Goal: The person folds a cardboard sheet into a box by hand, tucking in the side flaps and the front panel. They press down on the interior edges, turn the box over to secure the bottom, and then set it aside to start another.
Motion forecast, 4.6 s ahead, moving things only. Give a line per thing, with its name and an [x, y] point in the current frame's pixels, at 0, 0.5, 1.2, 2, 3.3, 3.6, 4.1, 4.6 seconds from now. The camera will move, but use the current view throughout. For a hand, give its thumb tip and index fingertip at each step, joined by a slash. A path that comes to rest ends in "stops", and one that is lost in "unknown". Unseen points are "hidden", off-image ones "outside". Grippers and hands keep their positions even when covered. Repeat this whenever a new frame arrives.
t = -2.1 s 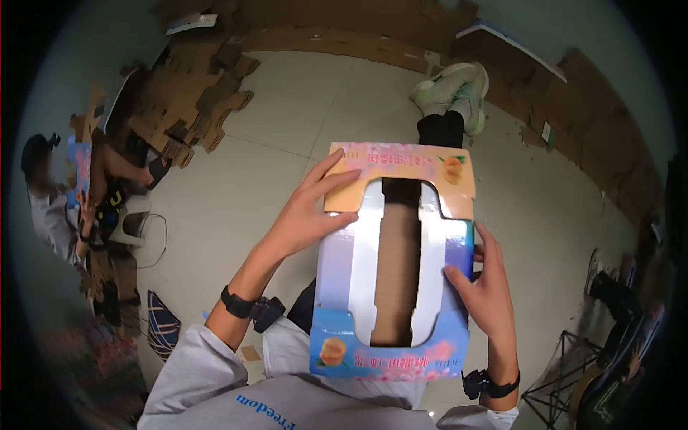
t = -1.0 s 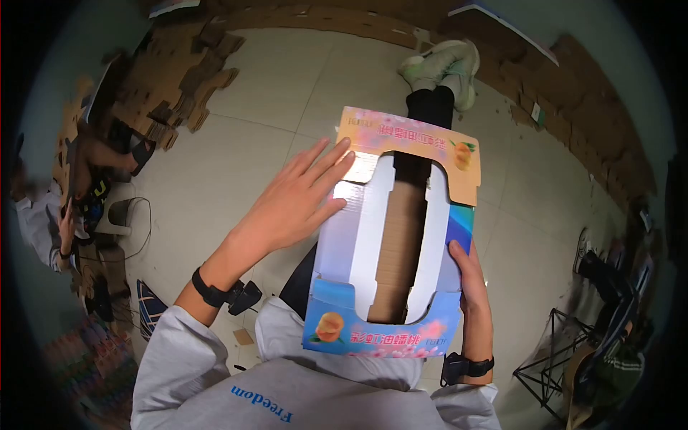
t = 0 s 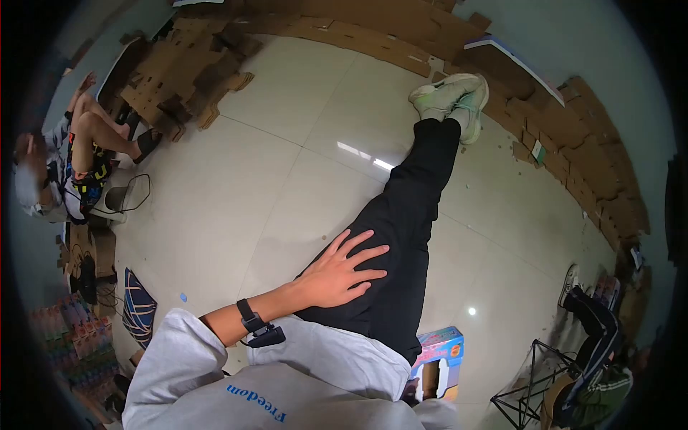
colorful peach-print cardboard box: [435, 365] [608, 368] stops
foldable peach-print cardboard box sheet: hidden [288, 138] [288, 136] [383, 199] [394, 231] [386, 218] [416, 247] [376, 223]
left hand: [367, 286]/[383, 276] [364, 274]/[381, 267] [261, 218]/[265, 222] [458, 263]/[452, 283] [342, 313]/[359, 285] [333, 304]/[351, 277] [326, 307]/[347, 276] [331, 310]/[352, 281]
right hand: [455, 335]/[445, 332] [475, 270]/[470, 265] [430, 259]/[424, 258] [370, 260]/[363, 235] [466, 341]/[479, 319] [460, 322]/[468, 309] [490, 342]/[490, 344] [407, 311]/[411, 306]

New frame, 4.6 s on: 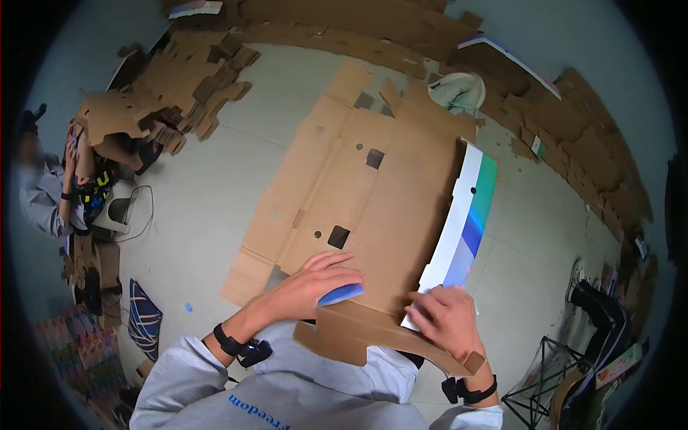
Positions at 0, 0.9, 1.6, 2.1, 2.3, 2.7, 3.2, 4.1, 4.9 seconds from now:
foldable peach-print cardboard box sheet: [382, 215] [392, 224] [412, 234] [409, 236] [413, 231] [420, 225] [425, 228] [427, 221] [411, 221]
left hand: [339, 310]/[359, 279] [274, 275]/[290, 231] [358, 328]/[365, 326] [340, 321]/[367, 320] [319, 326]/[359, 313] [358, 279]/[335, 235] [346, 265]/[343, 233] [369, 242]/[377, 207] [341, 245]/[346, 211]
right hand: [417, 307]/[420, 302] [424, 304]/[436, 280] [423, 311]/[434, 288] [424, 311]/[436, 283] [424, 309]/[448, 273] [458, 296]/[455, 280] [472, 286]/[470, 273] [469, 269]/[463, 264] [454, 268]/[451, 268]

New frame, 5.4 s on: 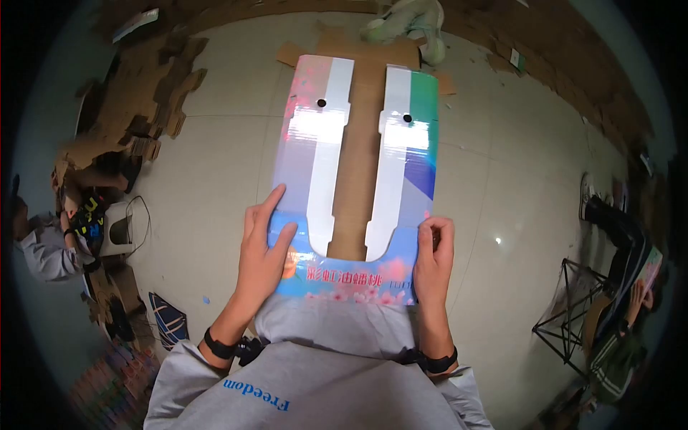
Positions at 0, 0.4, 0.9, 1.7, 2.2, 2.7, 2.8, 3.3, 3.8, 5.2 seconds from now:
foldable peach-print cardboard box sheet: [358, 177] [370, 190] [372, 197] [390, 189] [392, 168] [397, 196] [395, 195] [390, 203] [385, 203] [357, 214]
left hand: [292, 229]/[280, 187] [316, 259]/[315, 206] [364, 90]/[348, 78] [323, 79]/[336, 88] [284, 28]/[302, 28] [334, 63]/[357, 49] [341, 64]/[363, 47] [345, 81]/[358, 77] [352, 72]/[366, 63] [341, 164]/[313, 109]
right hand: [423, 228]/[422, 219] [412, 141]/[424, 111] [400, 88]/[406, 81] [457, 113]/[443, 111] [513, 63]/[488, 82] [487, 97]/[489, 100] [480, 98]/[479, 98] [460, 104]/[456, 110] [452, 104]/[453, 105] [330, 117]/[312, 108]

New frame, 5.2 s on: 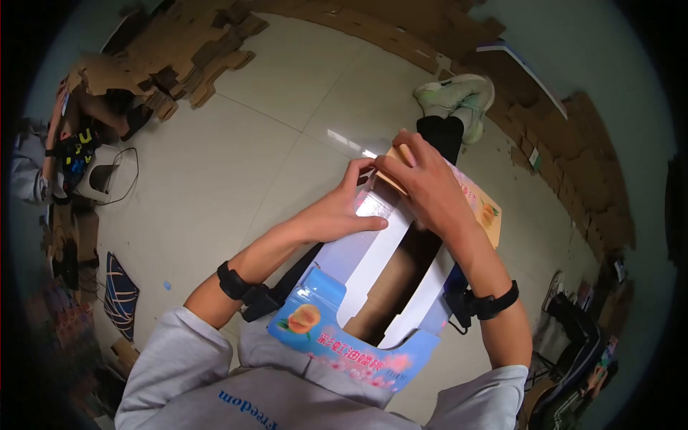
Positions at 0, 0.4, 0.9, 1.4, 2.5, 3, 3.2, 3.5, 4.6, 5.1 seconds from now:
foldable peach-print cardboard box sheet: [387, 274] [394, 271] [395, 271] [391, 269] [389, 264] [395, 264] [400, 266] [405, 260] [402, 264] [397, 263]
left hand: [388, 225]/[373, 159] [383, 227]/[381, 170] [384, 222]/[380, 173] [391, 186]/[390, 165] [380, 222]/[375, 168] [378, 222]/[373, 168] [374, 196]/[366, 165] [371, 193]/[372, 138] [416, 289]/[445, 250] [411, 287]/[449, 246]
right hand: [394, 178]/[383, 164] [389, 194]/[396, 172] [385, 190]/[392, 170] [397, 180]/[398, 165] [381, 188]/[386, 173] [377, 210]/[371, 169] [411, 194]/[404, 157] [495, 215]/[499, 210] [491, 202]/[487, 215] [490, 208]/[487, 215]

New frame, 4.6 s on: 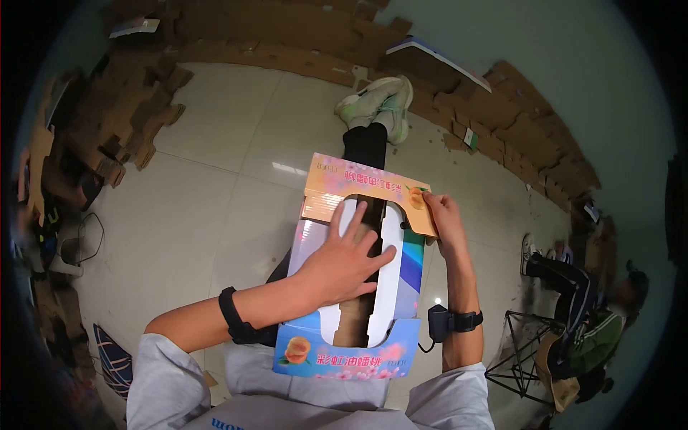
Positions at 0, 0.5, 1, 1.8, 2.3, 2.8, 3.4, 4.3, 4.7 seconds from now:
foldable peach-print cardboard box sheet: [358, 269] [353, 270] [355, 270] [353, 274] [352, 273] [354, 274] [350, 272] [350, 283] [372, 329]
left hand: [375, 287]/[391, 246] [371, 287]/[394, 241] [373, 295]/[397, 248] [373, 294]/[394, 246] [375, 295]/[396, 252] [374, 292]/[400, 253] [362, 273]/[387, 232] [322, 276]/[325, 233] [323, 366]/[331, 334]
right hand: [427, 192]/[427, 204] [427, 198]/[428, 205] [421, 192]/[425, 209] [422, 196]/[419, 202] [418, 198]/[416, 193] [404, 225]/[419, 204] [369, 264]/[406, 216] [375, 268]/[408, 230] [394, 319]/[445, 287]

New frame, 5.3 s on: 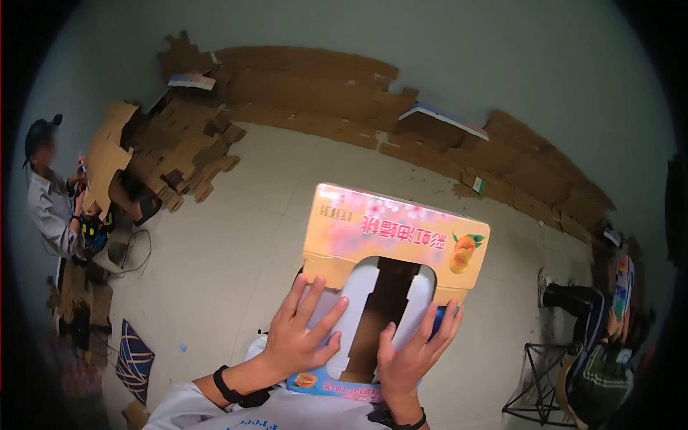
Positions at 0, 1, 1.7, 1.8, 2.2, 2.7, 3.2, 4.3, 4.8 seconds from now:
foldable peach-print cardboard box sheet: [385, 296] [375, 255] [393, 254] [397, 250] [397, 248] [401, 250] [399, 253] [441, 310] [414, 389]
left hand: [332, 332]/[345, 303] [340, 268]/[351, 236] [347, 238]/[353, 234] [348, 236]/[354, 232] [356, 237]/[370, 231] [348, 232]/[366, 215] [351, 224]/[370, 209] [338, 254]/[357, 237] [330, 241]/[339, 233]
right hand: [396, 328]/[433, 303] [417, 286]/[424, 264] [453, 286]/[454, 282] [453, 286]/[460, 283] [444, 273]/[451, 270] [443, 266]/[445, 259] [444, 264]/[447, 259] [456, 348]/[447, 341] [417, 388]/[405, 386]

